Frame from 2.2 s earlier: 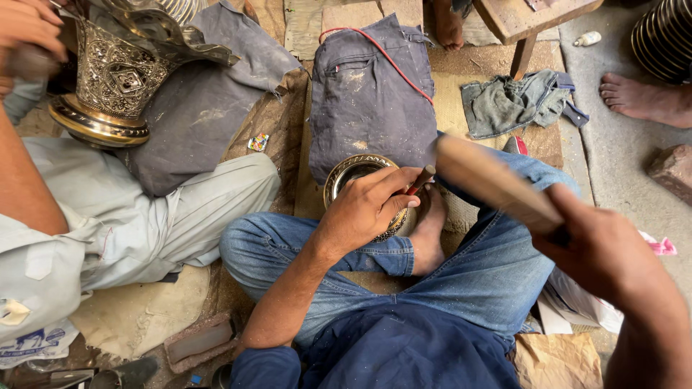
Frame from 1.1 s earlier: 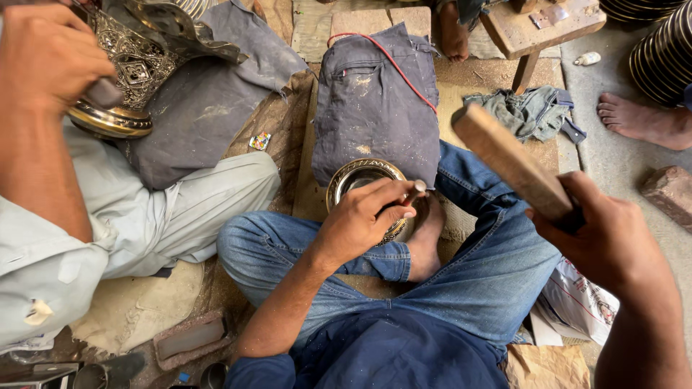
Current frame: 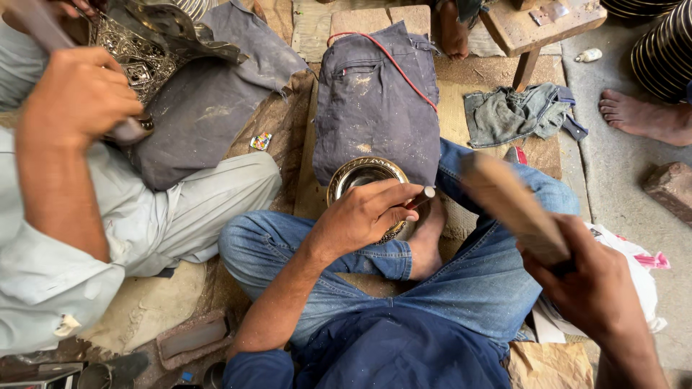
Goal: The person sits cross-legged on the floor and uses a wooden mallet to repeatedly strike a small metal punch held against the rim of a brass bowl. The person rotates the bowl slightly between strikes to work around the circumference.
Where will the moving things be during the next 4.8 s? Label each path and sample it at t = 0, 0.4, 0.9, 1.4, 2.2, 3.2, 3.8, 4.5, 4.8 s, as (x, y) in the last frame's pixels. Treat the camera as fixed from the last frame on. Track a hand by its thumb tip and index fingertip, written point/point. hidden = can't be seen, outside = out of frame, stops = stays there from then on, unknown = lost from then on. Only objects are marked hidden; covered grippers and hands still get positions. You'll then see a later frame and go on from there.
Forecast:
wooden mallet stick: (523, 216) (514, 213) (521, 216) (502, 214) (487, 191) (536, 223) (514, 228) (503, 239) (514, 231)
small metal punch with red band: (417, 201) (419, 199) (420, 199) (418, 200) (411, 193) (405, 213) (409, 211) stops
left hand: (415, 216)/(421, 190) (413, 215)/(421, 188) (415, 216)/(424, 188) (415, 215)/(424, 187) (408, 214)/(416, 191) (403, 230)/(411, 200) (401, 227)/(413, 198) stops
right hand: (522, 253)/(549, 226) (517, 251)/(540, 227) (522, 258)/(537, 233) (522, 257)/(535, 224) (506, 228)/(519, 199) (511, 268)/(529, 235) (513, 270)/(533, 242) (523, 275)/(538, 244) (522, 276)/(539, 248)

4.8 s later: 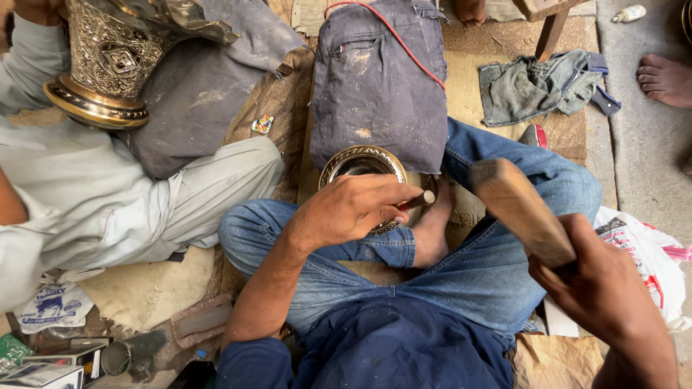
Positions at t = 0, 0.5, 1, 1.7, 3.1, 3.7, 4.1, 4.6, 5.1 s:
wooden mallet stick: (528, 218) (516, 218) (534, 185) (541, 194) (512, 227) (518, 225) (503, 222) (601, 174) (567, 184)
small metal punch with red band: (415, 202) (415, 195) (412, 187) (401, 205) (409, 210) (413, 209) (414, 207) (411, 190) (397, 196)
left hand: (401, 218)/(418, 190) (405, 211)/(420, 180) (407, 208)/(414, 175) (397, 222)/(403, 197) (394, 223)/(413, 198) (396, 219)/(418, 197) (395, 219)/(417, 196) (404, 211)/(416, 178) (397, 214)/(406, 187)
right hand: (533, 267)/(554, 237) (535, 254)/(555, 225) (515, 230)/(532, 184) (533, 249)/(561, 223) (530, 263)/(550, 242) (529, 263)/(547, 238) (529, 259)/(546, 234) (530, 236)/(542, 197) (530, 236)/(550, 200)

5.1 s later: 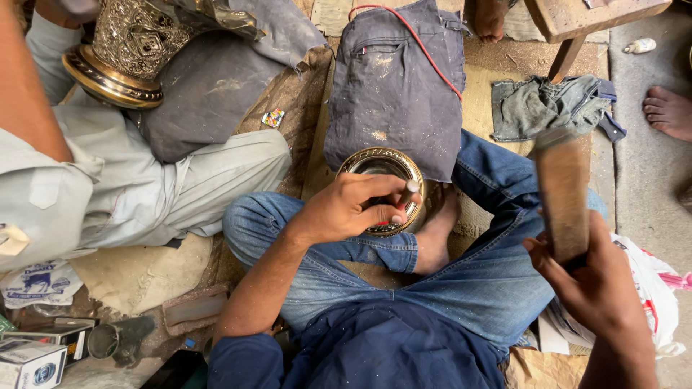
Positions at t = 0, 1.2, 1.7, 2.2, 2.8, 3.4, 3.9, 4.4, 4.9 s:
wooden mallet stick: (566, 203) (501, 226) (555, 221) (515, 252) (535, 253) (560, 262) (535, 255) (626, 233) (534, 224)
small metal punch with red band: (404, 200) (414, 206) (415, 214) (420, 218) (425, 220) (427, 221) (431, 220) (434, 204) (419, 198)
left hand: (403, 217)/(414, 192) (403, 222)/(416, 197) (403, 227)/(420, 202) (407, 232)/(428, 206) (410, 233)/(434, 209) (411, 234)/(437, 211) (412, 236)/(439, 213) (418, 223)/(439, 193) (410, 212)/(425, 189)
right hand: (526, 250)/(548, 217) (525, 264)/(548, 235) (524, 262)/(552, 248) (524, 282)/(543, 256) (525, 286)/(547, 264) (534, 291)/(556, 266) (534, 294)/(557, 269) (545, 267)/(560, 256) (535, 266)/(558, 250)

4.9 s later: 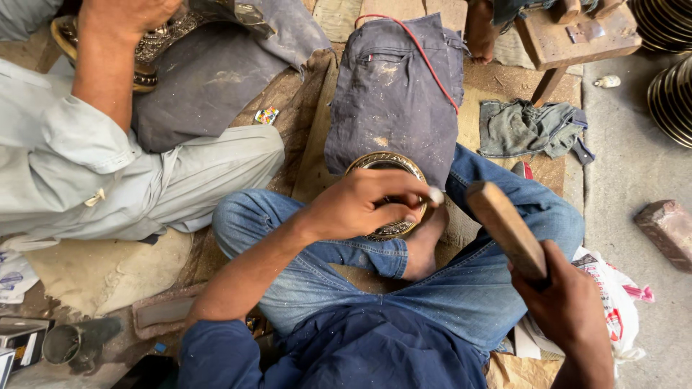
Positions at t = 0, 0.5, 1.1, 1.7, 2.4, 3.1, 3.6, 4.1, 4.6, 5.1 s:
wooden mallet stick: (512, 236) (516, 259) (515, 258) (524, 255) (448, 229) (455, 207) (513, 260) (583, 271) (612, 320) (516, 286)
small metal punch with red band: (425, 202) hidden hidden (308, 385) (335, 201) (335, 220) (373, 181) (432, 220) (435, 231) (432, 236)
left hand: (415, 215)/(431, 194) outside (343, 363)/(366, 370) (290, 370)/(286, 369) (351, 182)/(357, 190) (350, 196)/(347, 199) (389, 192)/(391, 171) (418, 235)/(444, 210) (423, 245)/(447, 222) (410, 241)/(442, 228)
right hand: (512, 274)/(533, 261) (488, 264)/(500, 258) (489, 263)/(500, 259) (498, 258)/(509, 255) (425, 243)/(423, 231) (425, 218)/(430, 215) (469, 276)/(476, 278) (513, 297)/(525, 273) (521, 315)/(529, 311) (523, 323)/(553, 306)

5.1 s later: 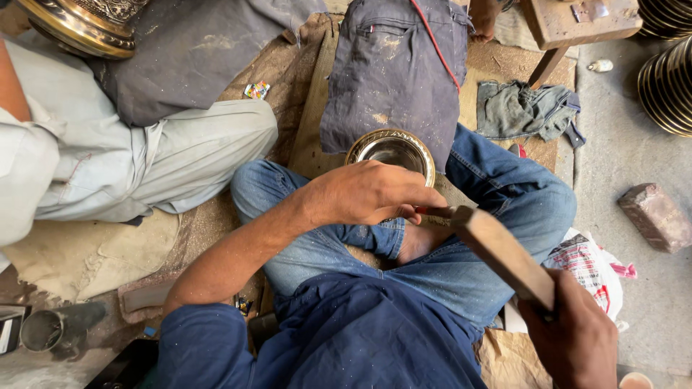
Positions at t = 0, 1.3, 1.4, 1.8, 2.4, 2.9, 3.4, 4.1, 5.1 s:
wooden mallet stick: (510, 263) (514, 268) (521, 267) (519, 267) (562, 243) (549, 236) (607, 285) (516, 261) (510, 261)
left hand: (412, 218)/(446, 203) (409, 223)/(445, 208) (409, 224)/(444, 208) (406, 224)/(444, 209) (422, 221)/(448, 192) (407, 218)/(431, 195) (408, 224)/(437, 202) (402, 228)/(432, 211) (400, 227)/(433, 209)
right hand: (517, 298)/(545, 280) (520, 305)/(543, 285) (520, 306)/(544, 283) (515, 306)/(538, 287) (512, 279)/(532, 255) (519, 281)/(536, 265) (522, 282)/(539, 264) (515, 285)/(539, 263) (515, 288)/(545, 267)

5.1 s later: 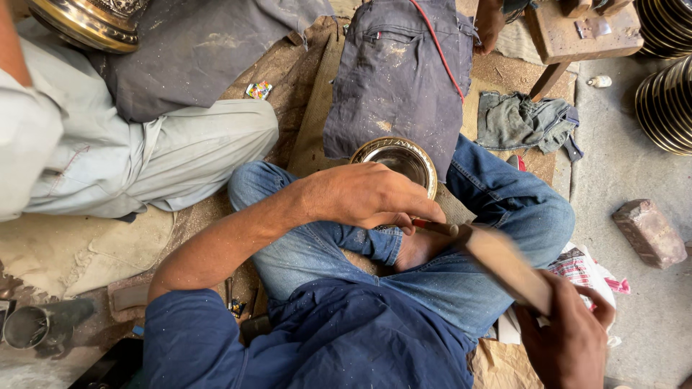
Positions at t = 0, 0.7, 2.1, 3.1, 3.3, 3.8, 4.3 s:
wooden mallet stick: (512, 272) (595, 300) (556, 281) (563, 287) (552, 285) (522, 281) (545, 284)
small metal punch with red band: (435, 226) (442, 210) (428, 232) (429, 234) (430, 234) (433, 234) (436, 218)
left hand: (409, 235)/(444, 219) (420, 228)/(453, 202) (404, 241)/(437, 229) (403, 239)/(439, 231) (404, 240)/(441, 230) (404, 239)/(441, 229) (412, 233)/(453, 215)
right hand: (516, 299)/(547, 280) (537, 281)/(550, 277) (518, 293)/(552, 281) (520, 299)/(554, 285) (519, 305)/(548, 283) (517, 307)/(542, 283) (508, 281)/(530, 266)

